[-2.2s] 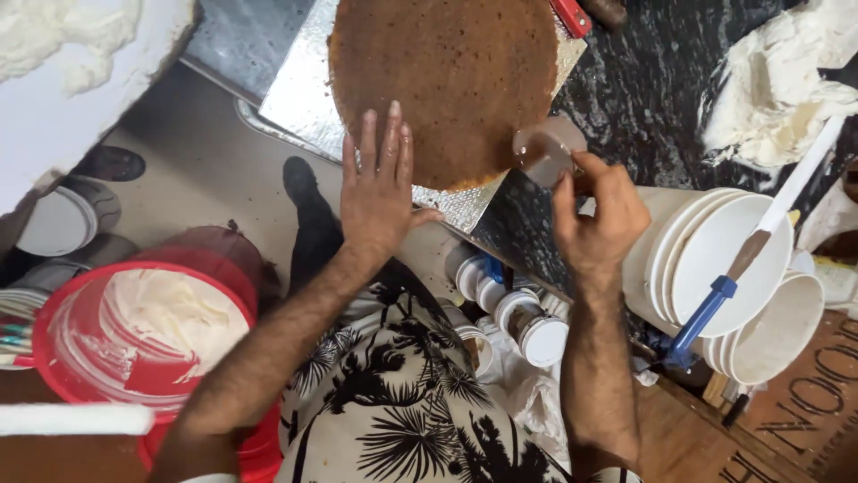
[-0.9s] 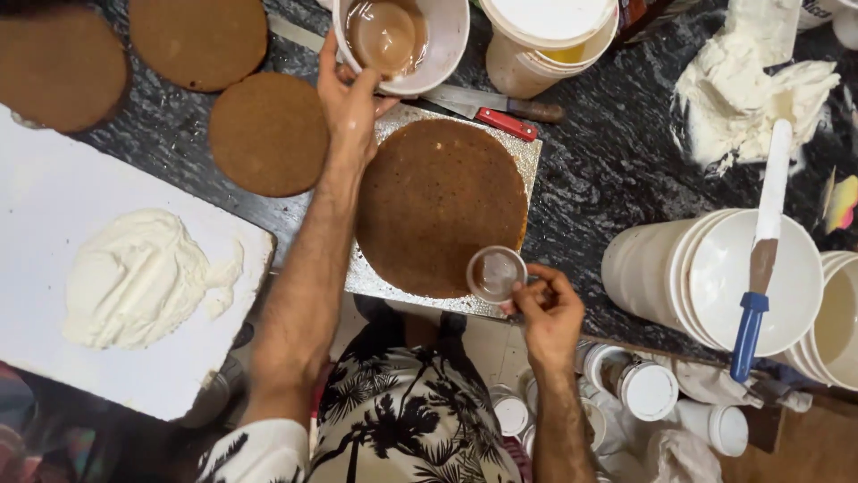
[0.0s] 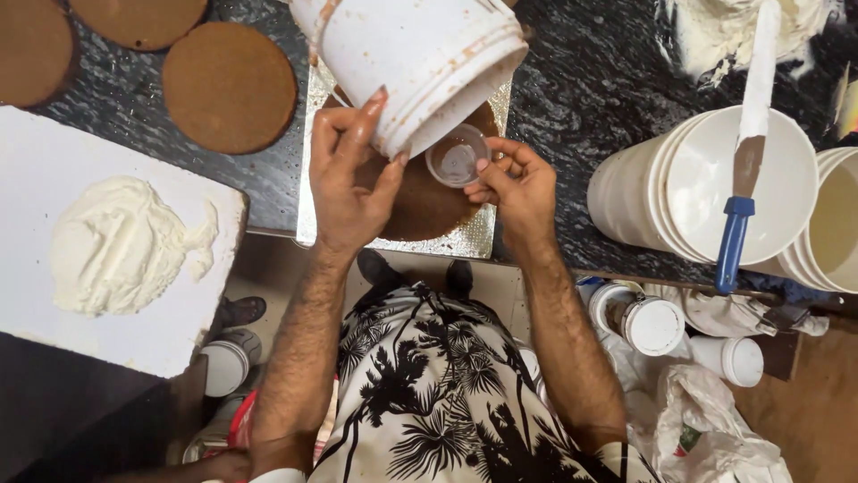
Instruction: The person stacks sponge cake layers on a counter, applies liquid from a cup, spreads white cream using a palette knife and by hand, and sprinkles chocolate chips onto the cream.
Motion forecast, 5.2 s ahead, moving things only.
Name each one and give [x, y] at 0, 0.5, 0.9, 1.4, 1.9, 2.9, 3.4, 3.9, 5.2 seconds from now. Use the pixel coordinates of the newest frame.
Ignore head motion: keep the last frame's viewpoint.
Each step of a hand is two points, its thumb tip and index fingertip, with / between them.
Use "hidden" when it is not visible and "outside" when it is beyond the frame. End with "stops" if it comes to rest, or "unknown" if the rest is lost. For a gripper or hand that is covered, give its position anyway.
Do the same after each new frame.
small clear plastic cup: [457, 156] [463, 168] hidden hidden hidden hidden hidden hidden [506, 153]
stained white syrup bucket: [409, 60] [433, 79] [472, 101] [480, 136] [436, 167] [431, 162] [467, 145] [542, 139] [442, 88]
left hand: [401, 155]/[381, 95] [406, 176]/[416, 129] [431, 188]/[459, 167] [387, 176]/[427, 188] [398, 190]/[410, 157] [430, 217]/[381, 121] [428, 185]/[474, 169] [497, 208]/[522, 183] [401, 158]/[452, 142]
right hand: [482, 160]/[483, 142] [487, 157]/[488, 140] [513, 142]/[520, 119] [522, 150]/[539, 125] [453, 144]/[467, 110] [430, 151]/[437, 119] [477, 119]/[486, 85] [483, 184]/[485, 160] [515, 173]/[526, 174]

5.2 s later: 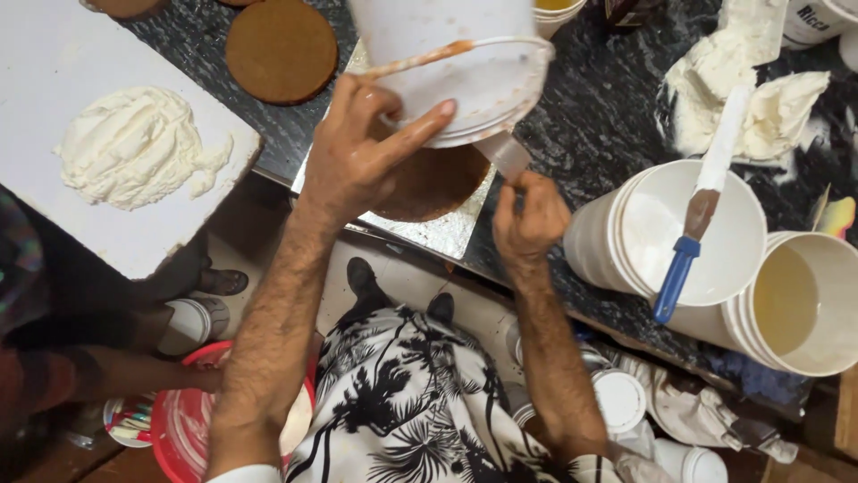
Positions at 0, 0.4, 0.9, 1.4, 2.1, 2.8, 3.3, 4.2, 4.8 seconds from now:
small clear plastic cup: [504, 154] [521, 138] [566, 333] hidden hidden hidden hidden hidden hidden
stained white syrup bucket: [453, 64] [412, 53] [561, 323] [549, 466] outside hidden hidden hidden hidden
left hand: [404, 128]/[451, 112] [424, 155]/[422, 103] [525, 339]/[536, 278] [524, 379]/[541, 336] [543, 371]/[561, 334] [479, 249]/[485, 208] [426, 138]/[391, 94] [322, 193]/[283, 176] outside
right hand: [510, 177]/[519, 176] [529, 162]/[544, 164] [571, 363]/[598, 344] [541, 480]/[540, 479] outside [549, 389]/[550, 384] [509, 179]/[529, 164] [428, 128]/[432, 96] [272, 357]/[273, 351]

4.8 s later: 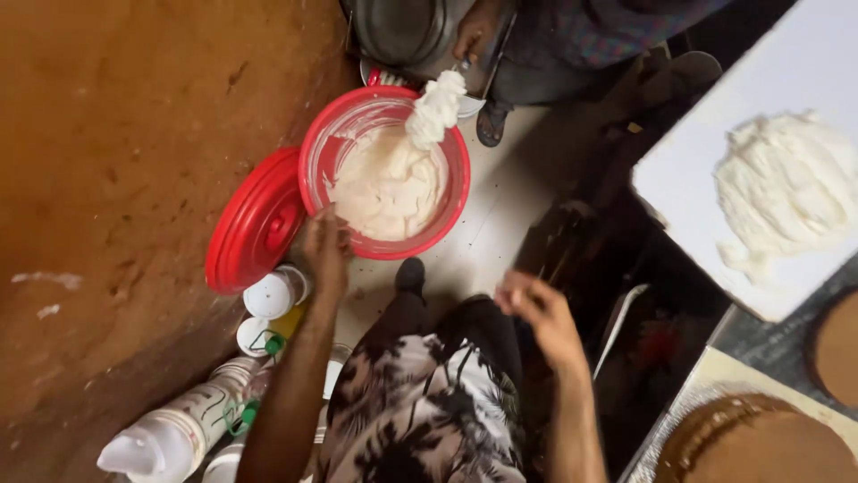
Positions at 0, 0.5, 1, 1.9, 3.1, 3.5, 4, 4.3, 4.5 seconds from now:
rectangular metal baking tray: [436, 47] [434, 40] [409, 61] [360, 323] [170, 277] [228, 229] [229, 190] [229, 176] [227, 166]
dark round cake pan: [399, 27] [399, 27] [368, 68] [309, 360] [167, 338] [227, 283] [233, 243] [231, 230] [229, 223]
left hand: [327, 217]/[331, 210] [222, 354]/[225, 346] [248, 319]/[254, 312] [305, 358]/[300, 345] [130, 304]/[107, 296] [169, 288]/[141, 279] [177, 248]/[149, 237] [176, 236]/[147, 227] [173, 231]/[147, 225]
right hand: [515, 287]/[508, 271] [498, 113]/[509, 105] [500, 155]/[491, 143] [495, 405]/[512, 378] [445, 285]/[446, 274] [498, 289]/[498, 282] [506, 289]/[503, 282] [507, 277]/[507, 269] [502, 280]/[506, 276]

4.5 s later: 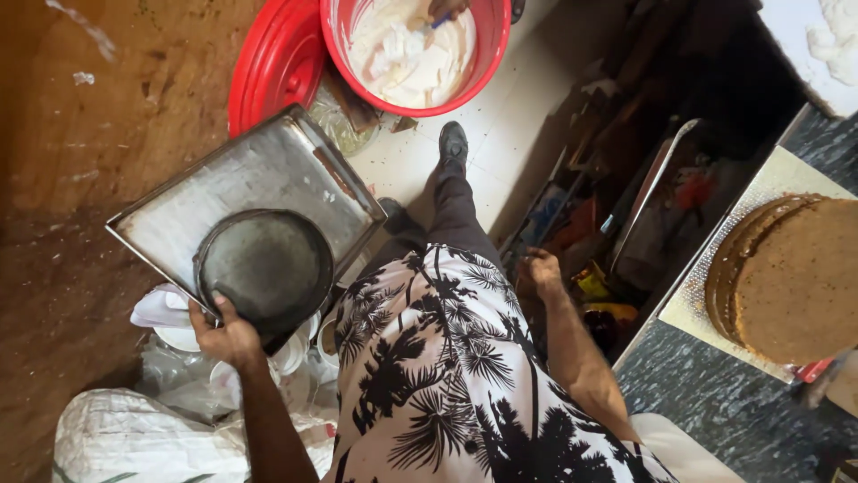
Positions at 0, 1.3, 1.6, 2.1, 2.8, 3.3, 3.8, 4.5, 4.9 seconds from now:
rectangular metal baking tray: [248, 221] [371, 226] [384, 203] [455, 130] [460, 28] outside outside outside outside
dark round cake pan: [263, 268] [324, 268] [343, 254] [392, 196] [422, 101] outside outside outside outside
left hand: [222, 297]/[194, 297] [282, 266]/[282, 269] [302, 263]/[302, 267] [340, 232]/[340, 225] [374, 157]/[385, 150] [393, 40]/[401, 38] outside outside/[337, 6] outside
right hand: [523, 250]/[524, 243] [568, 263]/[562, 255] [578, 237]/[573, 228] [601, 207]/[595, 202] [623, 174]/[617, 168] [672, 153]/[661, 148] [681, 161]/[668, 156] [663, 68]/[649, 67] [643, 36]/[628, 38]

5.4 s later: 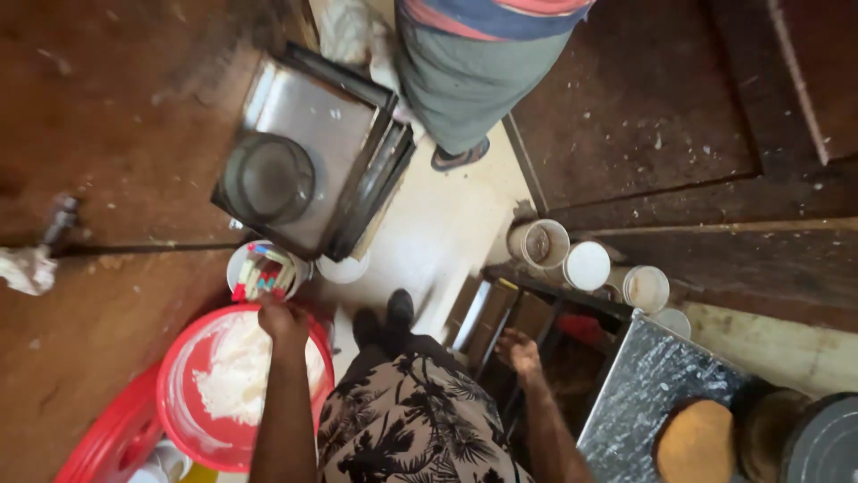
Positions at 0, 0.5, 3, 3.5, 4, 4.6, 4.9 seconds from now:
small round sponge cake layer: [697, 445] [697, 445] [617, 371] [609, 317] [597, 364] [622, 284] [636, 287]
dark grey round cake turntable: [824, 445] hidden hidden [816, 387] stops
left hand: [259, 289]/[273, 290] [252, 322]/[270, 323] unknown
right hand: [506, 330]/[501, 320] [520, 372]/[514, 361] [705, 437]/[696, 445] [700, 431]/[691, 441] [694, 453]/[698, 472] outside outside

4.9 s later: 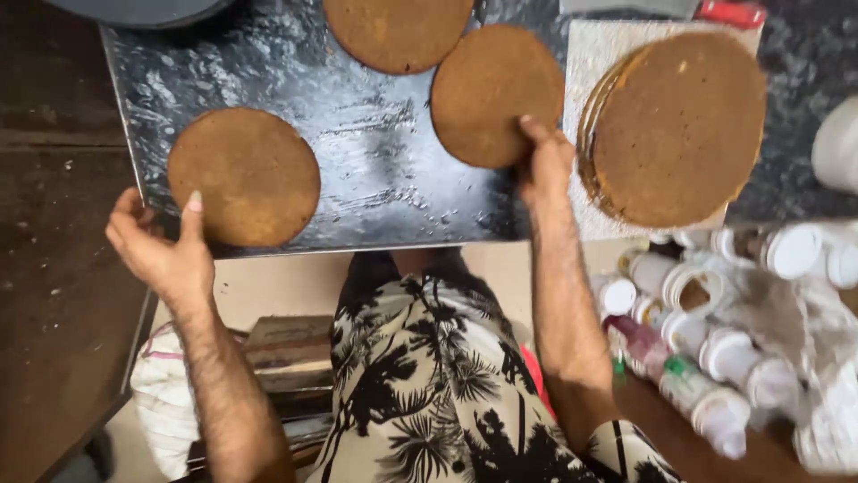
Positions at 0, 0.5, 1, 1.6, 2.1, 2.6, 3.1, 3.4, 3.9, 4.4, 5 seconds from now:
small round sponge cake layer: [244, 177] [181, 150] stops
small round sponge cake layer: [497, 97] [346, 129] [392, 141] stops
blue-handled palette knife: hidden hidden outside outside outside outside outside outside outside [598, 206] [415, 171]
stacked white cream bucket: [838, 145] [838, 145] [838, 145] [838, 145] [857, 175] outside outside outside outside outside outside
left hand: [200, 199]/[147, 191] [270, 190]/[229, 164] [396, 201]/[357, 137] outside outside outside outside outside outside [382, 187]/[327, 180] [346, 140]/[339, 125]
right hand: [524, 119]/[532, 114] [354, 179]/[374, 154] [716, 297]/[717, 276] outside outside outside outside outside outside [612, 292]/[611, 253] [470, 237]/[455, 204]

